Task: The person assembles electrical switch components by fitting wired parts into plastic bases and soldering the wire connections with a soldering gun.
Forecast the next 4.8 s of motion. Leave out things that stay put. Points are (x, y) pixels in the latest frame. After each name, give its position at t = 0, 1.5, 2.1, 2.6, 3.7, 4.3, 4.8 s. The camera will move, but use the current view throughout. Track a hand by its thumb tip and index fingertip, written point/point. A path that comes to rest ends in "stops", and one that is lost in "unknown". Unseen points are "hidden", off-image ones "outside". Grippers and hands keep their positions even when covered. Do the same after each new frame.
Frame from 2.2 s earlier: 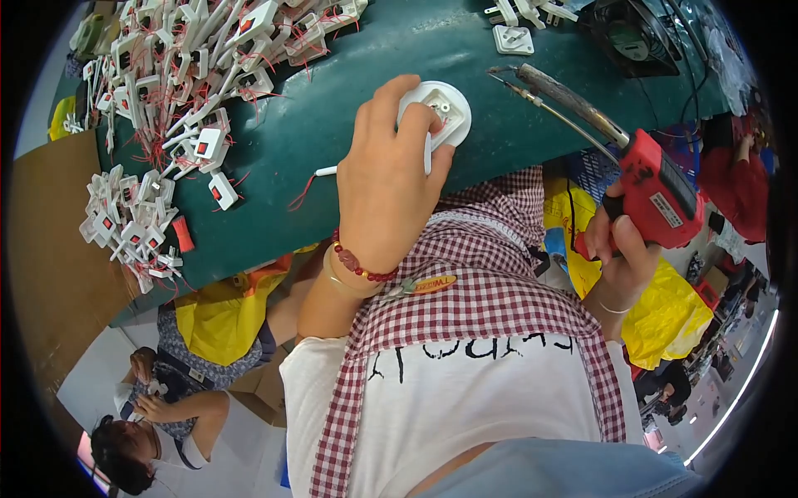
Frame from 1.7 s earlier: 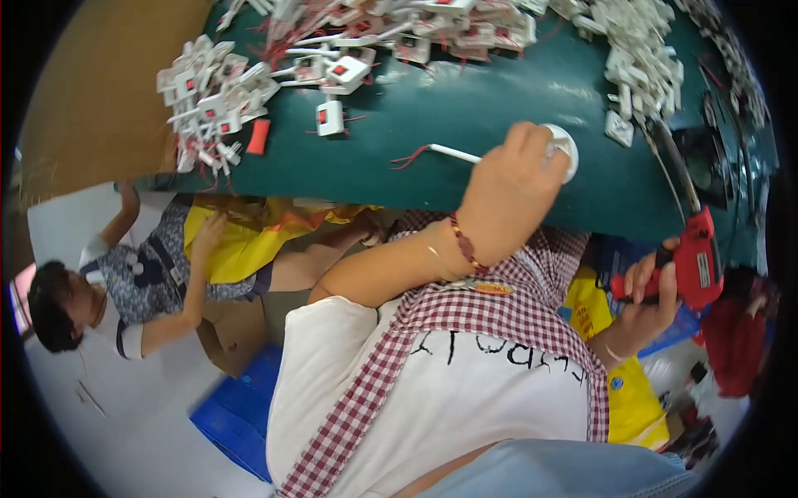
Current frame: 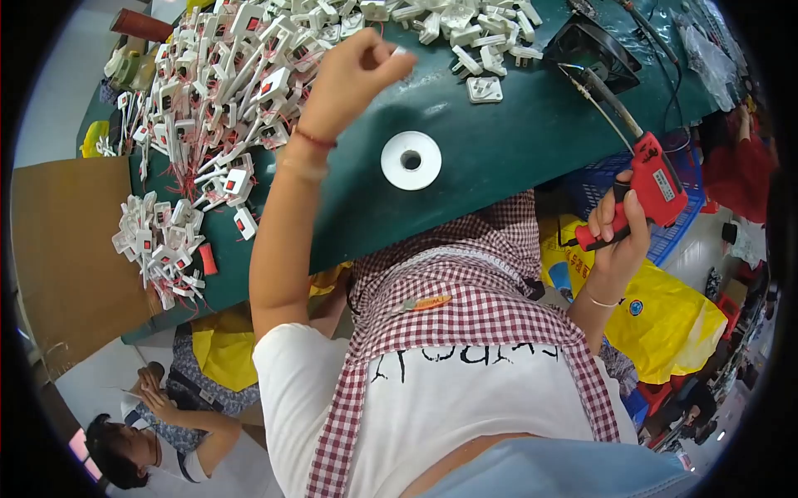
red soldering gun: (652, 178) (633, 160) (638, 203) (647, 232) (638, 211) (624, 192) (622, 203)
white square plug base: (399, 55) (421, 156) hidden hidden (425, 154) stops
white switch assembly with stem and plug base: hidden hidden hidden hidden (227, 263) (217, 250) (350, 240)
left hand: (419, 74)/(393, 72) (431, 133)/(435, 134) (436, 137)/(446, 133) (429, 144)/(436, 123) (448, 148)/(414, 111) (229, 256)/(217, 252) (328, 248)/(334, 232)
right hand: (634, 193)/(625, 172) (617, 183)/(609, 170) (618, 228)/(610, 211) (623, 250)/(616, 229) (618, 229)/(608, 204) (601, 213)/(588, 184) (599, 223)/(586, 193)

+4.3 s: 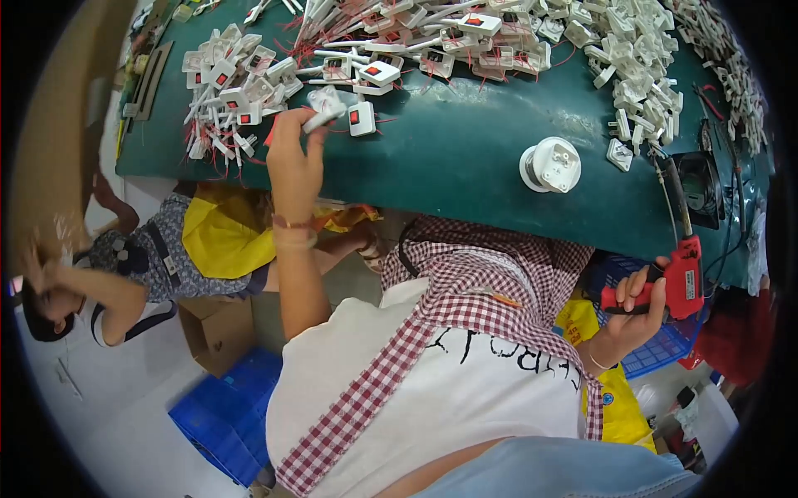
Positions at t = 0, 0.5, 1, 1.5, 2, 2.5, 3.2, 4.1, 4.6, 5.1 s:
red soldering gun: (683, 271) (681, 278) (675, 248) (617, 223) (582, 211) (580, 206) (572, 192) (582, 193) stops
white switch assembly with stem and plug base: (322, 112) (467, 187) (467, 185) (463, 186) stops
left hand: (321, 130)/(312, 116) (429, 184)/(450, 172) (458, 190)/(453, 184) (450, 193)/(445, 189) (452, 189)/(448, 192) stops
right hand: (663, 279)/(662, 254) (661, 284)/(659, 259) (649, 269)/(642, 235) (595, 255)/(591, 225) (563, 253)/(566, 229) (563, 247)/(569, 223) (561, 223)/(571, 210) (572, 225)/(577, 216) stops

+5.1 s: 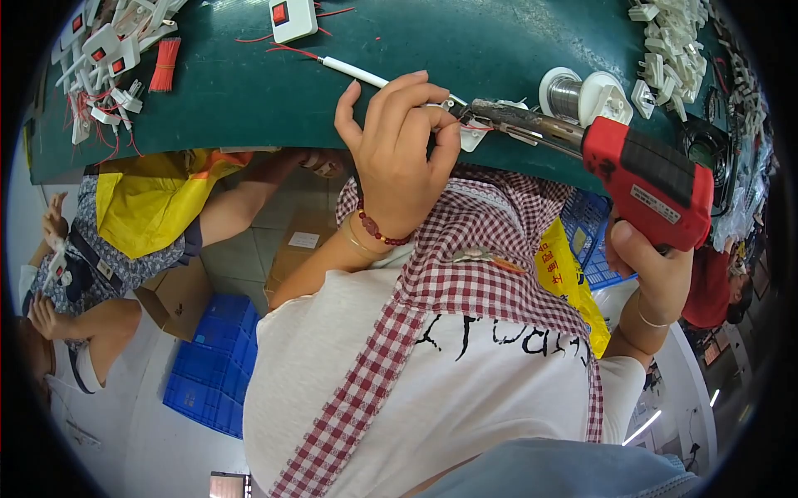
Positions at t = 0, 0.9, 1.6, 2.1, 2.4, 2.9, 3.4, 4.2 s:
red soldering gun: (638, 177) (667, 191) (653, 187) (639, 181) (652, 185) (662, 186) (684, 217) (689, 250)
white switch assembly with stem and plug base: (465, 126) (466, 124) (467, 124) (467, 124) (467, 124) (467, 123) (466, 122) (481, 143)
right hand: (621, 221)/(623, 199) (649, 234)/(641, 194) (634, 229)/(631, 192) (621, 224)/(616, 202) (633, 229)/(629, 197) (639, 229)/(629, 195) (657, 258)/(642, 215) (669, 270)/(660, 236)

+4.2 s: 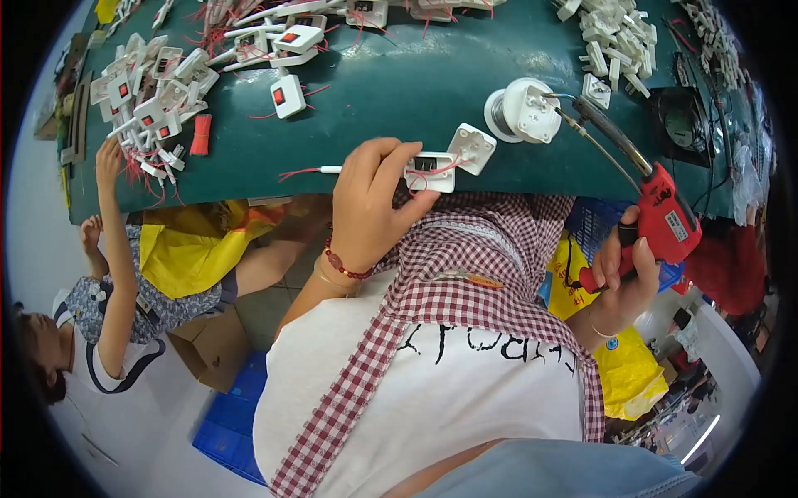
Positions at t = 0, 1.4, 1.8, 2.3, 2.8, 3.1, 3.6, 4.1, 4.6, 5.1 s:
red soldering gun: (665, 212) (679, 216) (689, 217) (694, 231) (692, 253) (691, 235) (687, 233) (693, 234) (721, 231) (644, 96)
white switch assembly with stem and plug base: (429, 171) (118, 99) hidden hidden hidden hidden hidden hidden hidden hidden
bundle of short red wires: (201, 134) (201, 134) (210, 126) (253, 127) stops
white square plug base: hidden hidden hidden hidden (567, 23) (499, 46) outside hidden hidden hidden
white switch housing with stem and red wires: hidden hidden hidden hidden hidden hidden hidden outside outside (534, 79)
left hand: (426, 194)/(414, 149) (122, 105)/(118, 102) (217, 128)/(202, 120) (488, 42)/(497, 10) (569, 22)/(569, 20) (482, 35)/(504, 28) outside outside unknown
right hand: (646, 239)/(631, 210) (663, 233)/(652, 210) (669, 232)/(660, 209) (680, 241)/(669, 217) (677, 261)/(671, 240) (677, 245)/(669, 223) (672, 242)/(662, 219) (675, 244)/(666, 221) (700, 240)/(695, 200) (588, 105)/(597, 98)

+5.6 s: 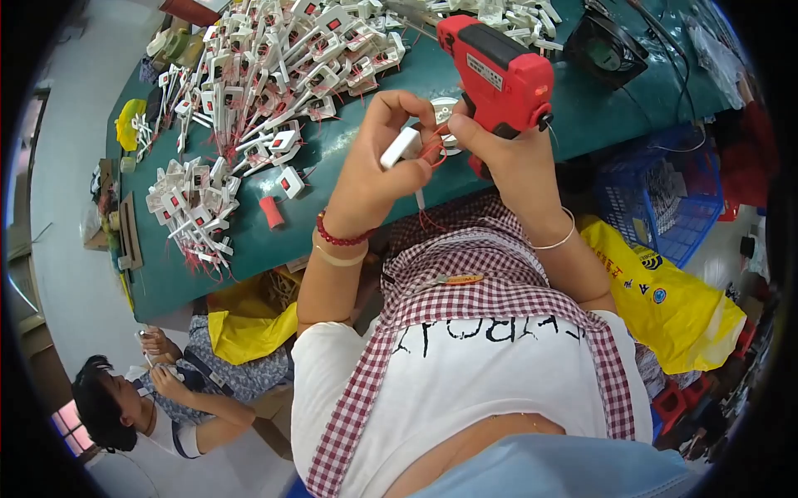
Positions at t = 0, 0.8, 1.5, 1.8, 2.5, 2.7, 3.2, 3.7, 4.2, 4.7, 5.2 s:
red soldering gun: (495, 72) (478, 57) (581, 111) (610, 142) (612, 160) (606, 167) (589, 164) (589, 165) (587, 158) (594, 149) (594, 141)
white switch housing with stem and red wires: (401, 148) (416, 146) (422, 143) (413, 137) (417, 139) (422, 140) (421, 147) (423, 147) (421, 148) (421, 150) (403, 160)
left hand: (427, 164)/(420, 114) (424, 130)/(414, 126) (428, 127)/(421, 125) (424, 126)/(421, 123) (430, 127)/(422, 125) (431, 126)/(422, 122) (426, 134)/(417, 130) (426, 131)/(419, 129) (429, 132)/(422, 129) (417, 133)/(409, 131) (418, 137)/(410, 137)
right hand: (456, 121)/(460, 119) (458, 103)/(456, 99) (554, 151)/(553, 124) (579, 178)/(577, 150) (583, 198)/(580, 171) (578, 204)/(576, 177) (561, 205)/(563, 179) (557, 222)/(561, 191) (562, 211)/(568, 172) (567, 201)/(571, 170) (567, 195)/(573, 161)

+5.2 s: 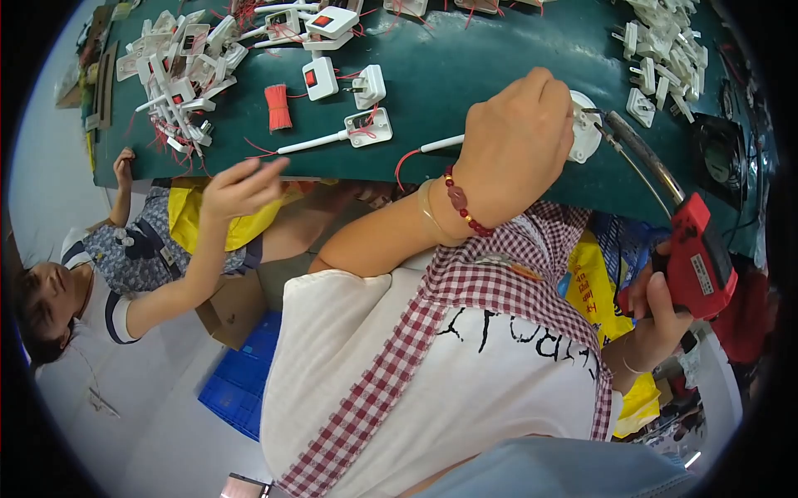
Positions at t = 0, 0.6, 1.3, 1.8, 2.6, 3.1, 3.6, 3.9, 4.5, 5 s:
red soldering gun: (696, 251) (692, 245) (680, 241) (678, 242) (683, 253) (672, 245) (668, 248) (671, 254) (667, 255) (681, 258)
white switch housing with stem and red wires: (530, 131) (557, 131) (552, 128) (549, 122) (550, 124) (552, 130) (559, 130) (559, 130) hidden hidden
right hand: (656, 275)/(667, 243) (660, 265)/(666, 238) (640, 273)/(660, 237) (646, 270)/(660, 242) (649, 279)/(663, 249) (630, 279)/(650, 243) (627, 275)/(642, 252) (626, 278)/(642, 255) (615, 282)/(633, 253) (644, 274)/(652, 254)

